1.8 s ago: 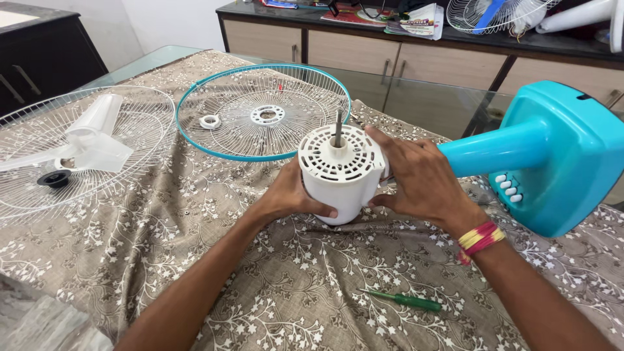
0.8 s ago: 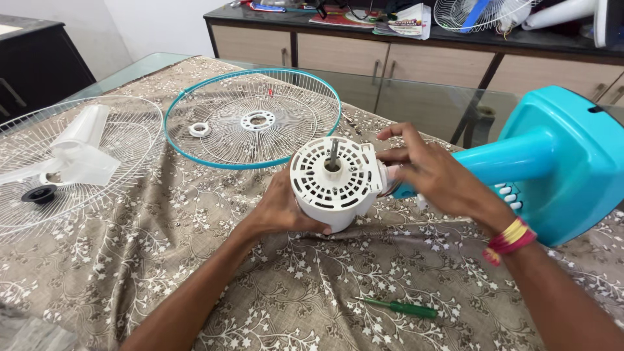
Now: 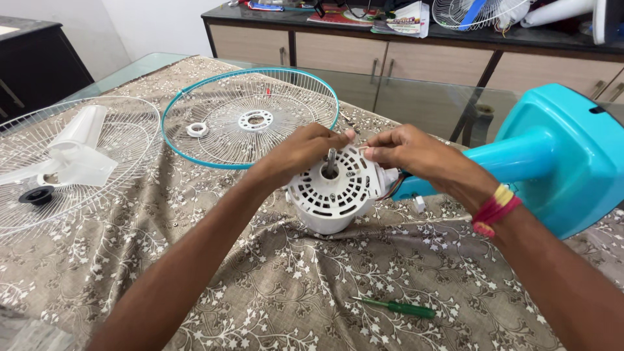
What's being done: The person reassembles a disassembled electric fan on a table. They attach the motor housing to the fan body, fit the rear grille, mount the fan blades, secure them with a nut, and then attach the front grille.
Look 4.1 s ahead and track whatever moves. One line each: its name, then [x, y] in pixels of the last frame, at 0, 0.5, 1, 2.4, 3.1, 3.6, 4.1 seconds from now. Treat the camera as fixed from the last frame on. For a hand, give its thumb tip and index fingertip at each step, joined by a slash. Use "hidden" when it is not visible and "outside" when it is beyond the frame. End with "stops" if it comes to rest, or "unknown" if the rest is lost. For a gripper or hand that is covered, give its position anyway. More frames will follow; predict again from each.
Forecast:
teal fan body with white motor housing: [478, 164] [485, 164] [484, 188] [459, 198] [456, 200] [447, 206] [442, 192]
left hand: [352, 134]/[346, 151] [345, 137]/[355, 146] [362, 182]/[368, 184] [383, 247]/[380, 219] [346, 227]/[361, 161] [324, 240]/[335, 171] [323, 209]/[333, 166]
right hand: [366, 154]/[361, 153] [375, 186]/[365, 153] [400, 224]/[385, 199] [383, 238]/[392, 230] [375, 228]/[369, 192] [377, 236]/[358, 189] [373, 256]/[365, 178]

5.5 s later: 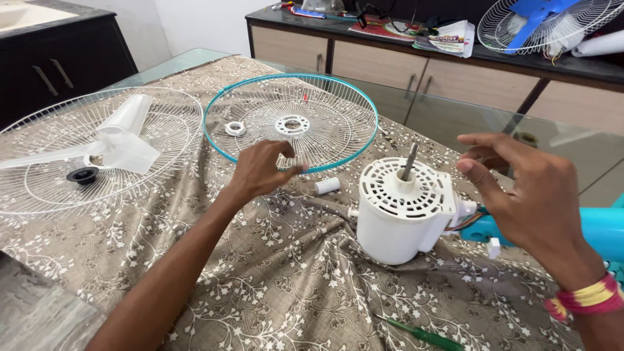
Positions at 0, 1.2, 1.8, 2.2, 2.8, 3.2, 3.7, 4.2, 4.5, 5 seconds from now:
teal-rimmed wire fan grille: [292, 124] [332, 130] [336, 128] [336, 124] [331, 120] [330, 109] [389, 18] [392, 115] [394, 136] [419, 150]
white plastic lock nut ring: [235, 128] [235, 128] [268, 137] [277, 139] [268, 146] [258, 120] [245, 146] [235, 120] [234, 87] [247, 112]
left hand: [307, 169]/[291, 159] [346, 177]/[344, 181] [300, 145]/[293, 140] [280, 151]/[279, 142] [269, 154]/[273, 141] [267, 123]/[252, 124] [256, 148]/[239, 144] [240, 110]/[247, 114] [246, 87]/[253, 77] [249, 92]/[264, 106]
right hand: [458, 166]/[464, 143] [425, 163]/[426, 104] [402, 153]/[417, 146] [401, 154]/[413, 140] [397, 154]/[408, 124] [395, 152]/[408, 115] [504, 108]/[553, 79] [539, 252]/[581, 223] [605, 283]/[583, 246] outside

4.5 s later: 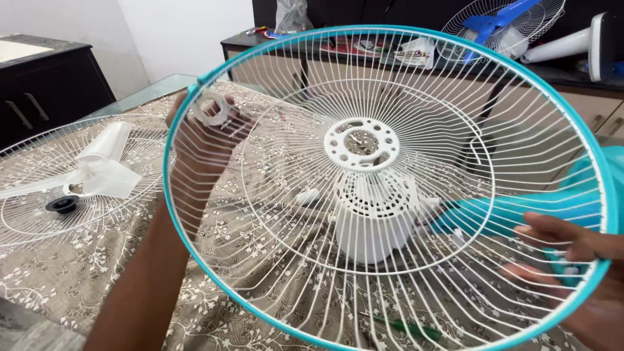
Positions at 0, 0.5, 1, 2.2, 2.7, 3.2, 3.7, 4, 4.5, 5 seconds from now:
teal-rimmed wire fan grille: [362, 145] [386, 156] [380, 180] [372, 195] [371, 188] [375, 189] [372, 189] [374, 190] [369, 186] [372, 192]
white plastic lock nut ring: [211, 109] [224, 132] [204, 167] [187, 198] [178, 209] [205, 336] [218, 266] [226, 224] [239, 153] [217, 144]
left hand: [222, 109]/[228, 100] [225, 113]/[240, 126] [219, 168]/[232, 170] [211, 184]/[208, 184] [210, 195]/[191, 189] [261, 300]/[225, 298] outside/[331, 345] outside [276, 133]/[253, 129] [241, 155]/[233, 146]
right hand: [558, 263]/[537, 232] [578, 243]/[575, 224] [545, 209]/[555, 180] [528, 199]/[541, 186] [540, 214]/[536, 163] [573, 166]/[546, 177] [590, 162]/[537, 165] [560, 158]/[526, 165] [546, 171]/[532, 149] [548, 151]/[531, 140]

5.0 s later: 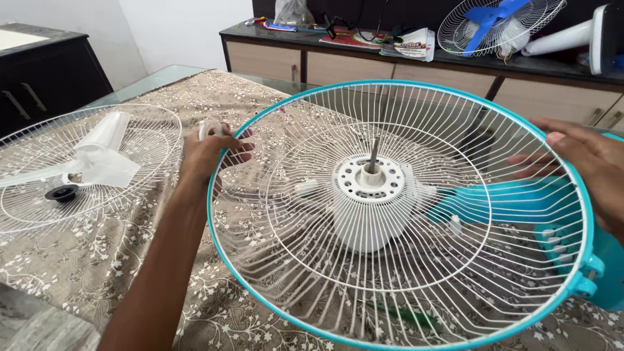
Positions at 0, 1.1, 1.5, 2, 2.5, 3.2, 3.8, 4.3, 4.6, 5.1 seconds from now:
white plastic lock nut ring: [212, 131] [173, 158] [171, 162] [174, 198] [171, 214] [184, 217] [227, 145] [370, 136] [374, 115] [380, 155]
left hand: [237, 142]/[228, 134] [210, 154]/[198, 151] [208, 154]/[202, 158] [207, 189]/[201, 184] [208, 203]/[200, 202] [208, 202]/[198, 195] [270, 147]/[236, 130] [381, 177]/[370, 127] [391, 151]/[383, 98] [353, 190]/[376, 139]
right hand: [552, 136]/[534, 125] [497, 95]/[484, 83] [494, 92]/[481, 83] [485, 89]/[478, 104] [484, 91]/[473, 94] [475, 104]/[471, 92] [458, 89]/[454, 64] [389, 151]/[369, 101] [385, 139]/[374, 109] [389, 178]/[374, 133]

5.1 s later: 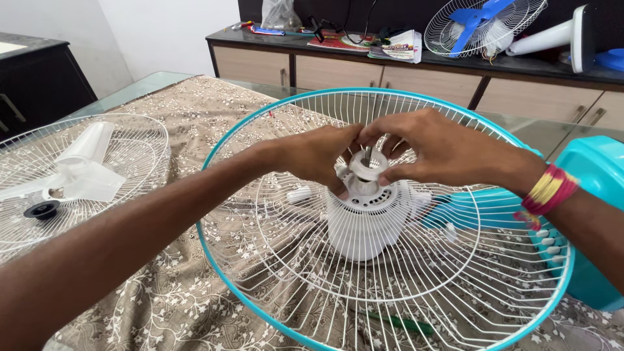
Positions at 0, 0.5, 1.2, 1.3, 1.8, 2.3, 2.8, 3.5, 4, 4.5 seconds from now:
white plastic lock nut ring: [368, 164] [362, 178] stops
left hand: [342, 199]/[363, 147] [341, 202]/[358, 162] [343, 209]/[359, 165] [343, 209]/[358, 167] [341, 211]/[353, 168] [347, 195]/[350, 164] [338, 201]/[345, 166] [345, 193]/[354, 168] [347, 185]/[358, 166] [334, 208]/[354, 170]
right hand: [376, 186]/[361, 142] [365, 197]/[365, 166] [361, 192]/[387, 177] [356, 194]/[368, 154] [375, 193]/[365, 173] [365, 204]/[374, 170] [365, 206]/[398, 178] [371, 202]/[363, 154] [376, 199]/[377, 164] [374, 190]/[417, 192]

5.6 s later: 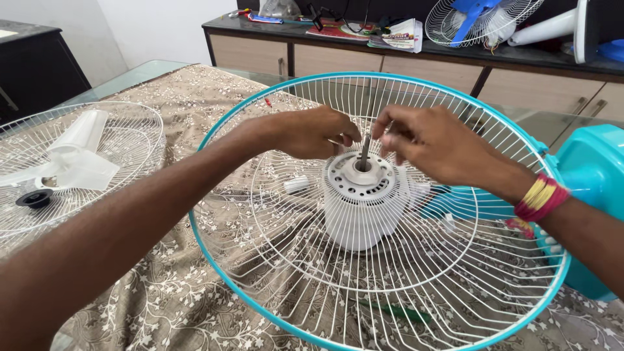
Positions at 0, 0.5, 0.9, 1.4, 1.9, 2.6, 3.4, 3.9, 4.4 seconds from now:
left hand: [339, 149]/[354, 141] [337, 151]/[353, 149] [341, 151]/[352, 153] [349, 181]/[349, 153] [349, 181]/[348, 156] [343, 168]/[354, 157] [341, 170]/[352, 158] [346, 167]/[349, 161] [346, 164]/[351, 158]
right hand: [384, 137]/[378, 137] [388, 148]/[357, 129] [398, 147]/[365, 131] [402, 154]/[363, 132] [385, 168]/[357, 133] [388, 168]/[365, 142] [386, 174]/[363, 153] [374, 178]/[358, 132] [373, 181]/[362, 137]

